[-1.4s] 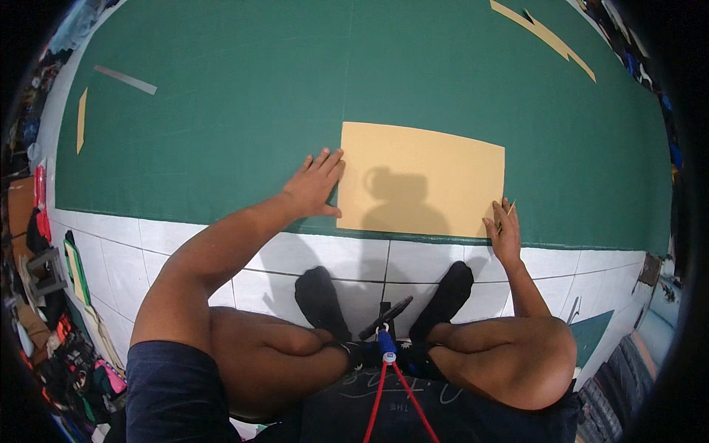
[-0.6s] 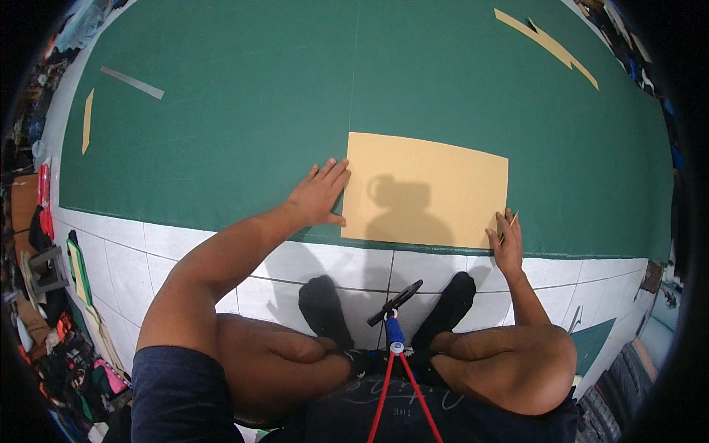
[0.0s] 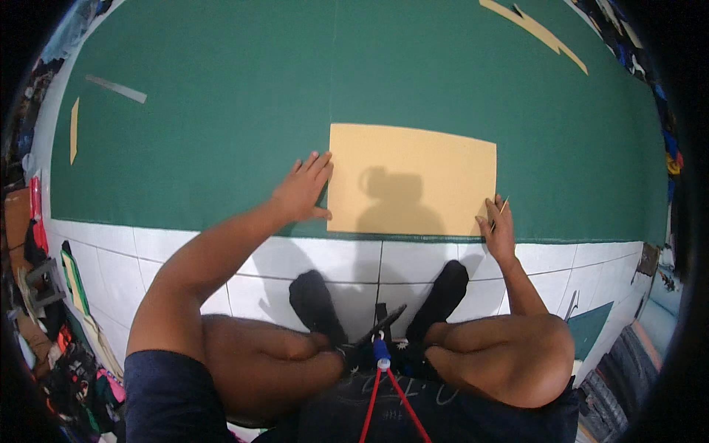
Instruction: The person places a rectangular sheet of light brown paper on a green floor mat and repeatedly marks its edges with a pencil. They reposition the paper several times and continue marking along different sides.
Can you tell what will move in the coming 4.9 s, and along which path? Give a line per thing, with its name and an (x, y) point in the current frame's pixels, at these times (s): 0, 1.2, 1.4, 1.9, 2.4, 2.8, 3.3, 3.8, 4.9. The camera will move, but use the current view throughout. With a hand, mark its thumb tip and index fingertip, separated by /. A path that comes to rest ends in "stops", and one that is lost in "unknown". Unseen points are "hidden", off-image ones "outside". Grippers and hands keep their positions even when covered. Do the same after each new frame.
short pencil: (503, 206) (507, 206) (510, 208) (509, 206) (510, 208) (510, 208) (509, 208) (511, 209) (417, 133)
left hand: (327, 218)/(328, 164) (320, 217)/(323, 163) (325, 217)/(327, 163) (327, 218)/(331, 162) (330, 217)/(331, 160) (328, 216)/(332, 161) (322, 216)/(327, 161) (326, 216)/(333, 163) (338, 210)/(347, 164)
right hand: (479, 219)/(489, 200) (486, 216)/(494, 201) (488, 220)/(495, 203) (491, 218)/(497, 202) (492, 217)/(497, 201) (491, 218)/(497, 201) (488, 217)/(494, 201) (493, 218)/(496, 204) (417, 135)/(415, 129)

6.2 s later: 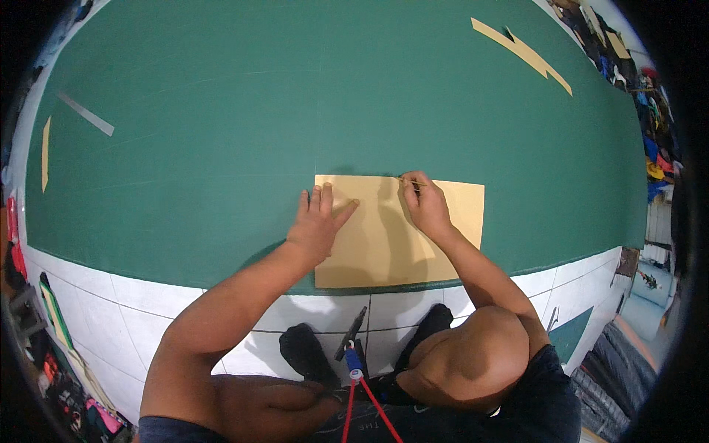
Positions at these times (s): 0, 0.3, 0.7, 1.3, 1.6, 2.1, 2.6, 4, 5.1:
short pencil: (409, 181) (393, 176) (475, 186) (489, 186) (491, 186) (458, 187) (333, 288) (384, 284) (441, 278)
left hand: (329, 252)/(348, 202) (326, 252)/(350, 203) (329, 233)/(346, 202) (319, 247)/(360, 211) (318, 250)/(361, 211) (320, 239)/(365, 207) (322, 263)/(369, 209) (316, 265)/(363, 207) (306, 264)/(351, 203)
right hand: (404, 182)/(404, 178) (389, 179)/(389, 175) (466, 182)/(465, 181) (485, 181)/(483, 184) (486, 183)/(484, 185) (449, 187)/(449, 183) (337, 295)/(330, 289) (384, 290)/(382, 281) (442, 283)/(443, 265)

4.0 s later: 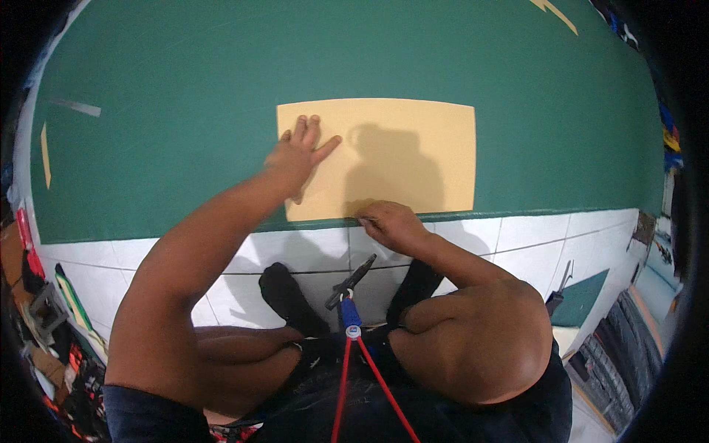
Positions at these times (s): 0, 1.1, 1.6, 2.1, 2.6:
short pencil: (366, 218) (432, 213) (427, 214) (437, 204) (429, 221)
left hand: (292, 202)/(337, 137) (282, 201)/(324, 134) (388, 185)/(411, 145) (403, 204)/(436, 168) (417, 185)/(437, 167)
right hand: (366, 224)/(363, 215) (434, 218)/(434, 198) (428, 220)/(431, 200) (437, 212)/(437, 202) (426, 226)/(424, 217)

